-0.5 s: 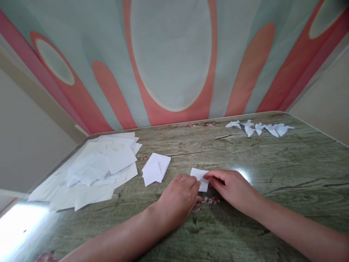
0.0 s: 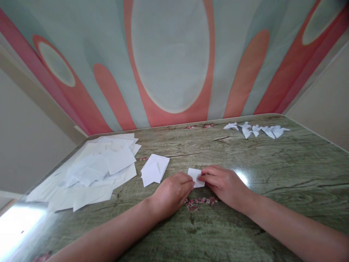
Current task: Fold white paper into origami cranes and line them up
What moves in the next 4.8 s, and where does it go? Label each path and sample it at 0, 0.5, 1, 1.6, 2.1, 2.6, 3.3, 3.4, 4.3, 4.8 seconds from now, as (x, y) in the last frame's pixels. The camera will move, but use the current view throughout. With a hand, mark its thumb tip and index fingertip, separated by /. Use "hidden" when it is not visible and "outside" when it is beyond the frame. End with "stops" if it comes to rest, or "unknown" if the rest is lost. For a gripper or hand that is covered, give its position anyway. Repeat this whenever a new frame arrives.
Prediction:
small white origami paper: (196, 178) (196, 180) (196, 183) (197, 184) (197, 184) (197, 184) (197, 181) (197, 181) (198, 184) (198, 184)
left hand: (194, 190)/(197, 190) (191, 189)/(190, 192) (190, 188)/(187, 193) (189, 186)/(185, 190) (189, 185)/(186, 188) (190, 185)/(191, 184) (189, 189)/(197, 188) (189, 190)/(197, 189) (184, 195)/(189, 195) (181, 193)/(184, 198)
right hand: (207, 181)/(199, 183) (206, 185)/(206, 189) (206, 186)/(208, 189) (208, 183)/(211, 190) (207, 183)/(212, 188) (208, 184)/(213, 189) (206, 193)/(199, 194) (206, 193)/(201, 195) (213, 190)/(215, 197) (215, 189)/(215, 197)

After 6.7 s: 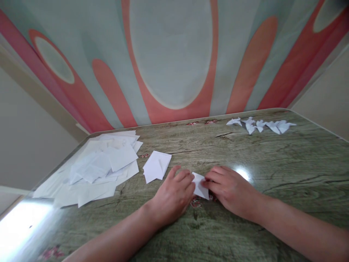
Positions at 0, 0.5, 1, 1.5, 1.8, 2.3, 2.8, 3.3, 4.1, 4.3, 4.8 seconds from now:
left hand: (194, 192)/(196, 190) (193, 192)/(193, 194) (191, 186)/(188, 189) (192, 184)/(188, 189) (192, 186)/(190, 190) (193, 182)/(190, 188) (193, 183)/(189, 187) (193, 184)/(193, 184) (196, 195)/(199, 195) (194, 197)/(195, 199) (186, 201)/(187, 205)
right hand: (210, 187)/(204, 188) (209, 185)/(209, 189) (208, 179)/(211, 185) (206, 178)/(210, 183) (205, 178)/(210, 182) (205, 179)/(210, 183) (204, 179)/(212, 183) (205, 179)/(212, 181) (211, 188)/(205, 193) (213, 186)/(211, 191) (217, 181)/(218, 189)

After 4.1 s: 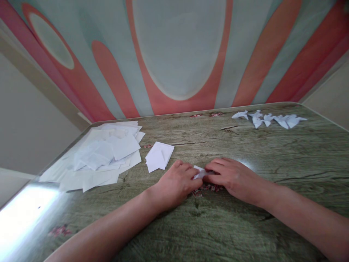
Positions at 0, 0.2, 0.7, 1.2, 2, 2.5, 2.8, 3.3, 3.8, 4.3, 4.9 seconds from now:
small white origami paper: (200, 172) (200, 174) (200, 174) (202, 173) (201, 171) (199, 169) (198, 169) (202, 172) (216, 148) (213, 150) (214, 152)
left hand: (197, 185)/(200, 185) (196, 187)/(196, 189) (188, 190)/(188, 194) (196, 184)/(197, 174) (197, 184)/(200, 179) (194, 173)/(190, 174) (194, 173)/(191, 166) (196, 178)/(197, 172) (211, 148)/(206, 154) (210, 152)/(205, 156) (210, 152)/(208, 155)
right hand: (213, 179)/(207, 183) (215, 177)/(213, 182) (219, 172)/(220, 180) (210, 175)/(207, 171) (212, 176)/(211, 180) (209, 169)/(211, 174) (209, 168)/(209, 168) (207, 172)/(208, 173) (225, 152)/(225, 156) (224, 152)/(221, 150) (222, 154)/(216, 157)

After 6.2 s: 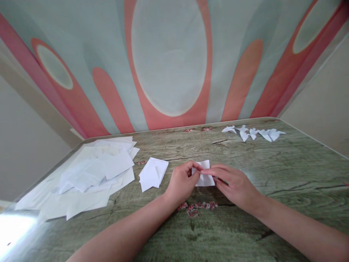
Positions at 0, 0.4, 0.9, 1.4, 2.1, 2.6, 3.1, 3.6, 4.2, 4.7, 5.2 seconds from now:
small white origami paper: (203, 173) (206, 172) (209, 166) (207, 163) (207, 164) (205, 163) (206, 163) (206, 171) (207, 168) stops
left hand: (199, 173)/(203, 172) (203, 171)/(204, 171) (201, 176)/(207, 169) (206, 169)/(202, 173) (206, 167)/(198, 172) (205, 168)/(196, 168) (205, 168)/(199, 175) (208, 174)/(207, 177) (208, 170)/(206, 176) (211, 172)/(207, 176) (210, 173)/(208, 176)
right hand: (216, 178)/(202, 173) (218, 174)/(206, 172) (218, 172)/(212, 169) (214, 169)/(212, 171) (212, 168)/(217, 172) (213, 167)/(212, 161) (213, 167)/(214, 170) (210, 172)/(212, 176) (209, 171)/(210, 176) stops

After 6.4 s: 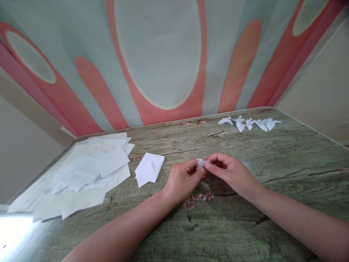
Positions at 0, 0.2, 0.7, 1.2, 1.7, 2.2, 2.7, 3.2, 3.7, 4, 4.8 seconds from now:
small white origami paper: (201, 164) (202, 163) (203, 164) (203, 167) (205, 167) (205, 166) (206, 167) (207, 170) (207, 170) (207, 170) (204, 165)
left hand: (206, 169)/(203, 177) (206, 169)/(204, 173) (206, 167)/(204, 161) (207, 168)/(204, 162) (207, 168)/(203, 168) (207, 167)/(204, 172) (205, 168)/(204, 182) (205, 168)/(202, 184) (204, 167)/(203, 183) (206, 172)/(202, 184) (202, 165)/(202, 180)

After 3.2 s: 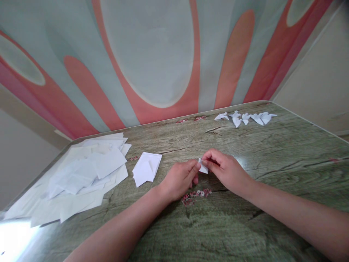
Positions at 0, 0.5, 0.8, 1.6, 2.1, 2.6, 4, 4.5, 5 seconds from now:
small white origami paper: (203, 167) (203, 167) (204, 167) (201, 162) (202, 162) (199, 165) (199, 174) (201, 179) (195, 160)
left hand: (201, 165)/(199, 181) (200, 164)/(200, 180) (203, 169)/(199, 181) (198, 163)/(199, 177) (200, 163)/(201, 178) (200, 163)/(196, 170) (205, 174)/(202, 183) (206, 182)/(202, 182) (198, 162)/(196, 162)
right hand: (204, 162)/(205, 165) (204, 162)/(205, 166) (204, 162)/(205, 166) (202, 160)/(204, 166) (203, 158)/(206, 166) (200, 164)/(204, 172) (199, 169)/(210, 181) (198, 174)/(211, 183) (199, 169)/(200, 164)

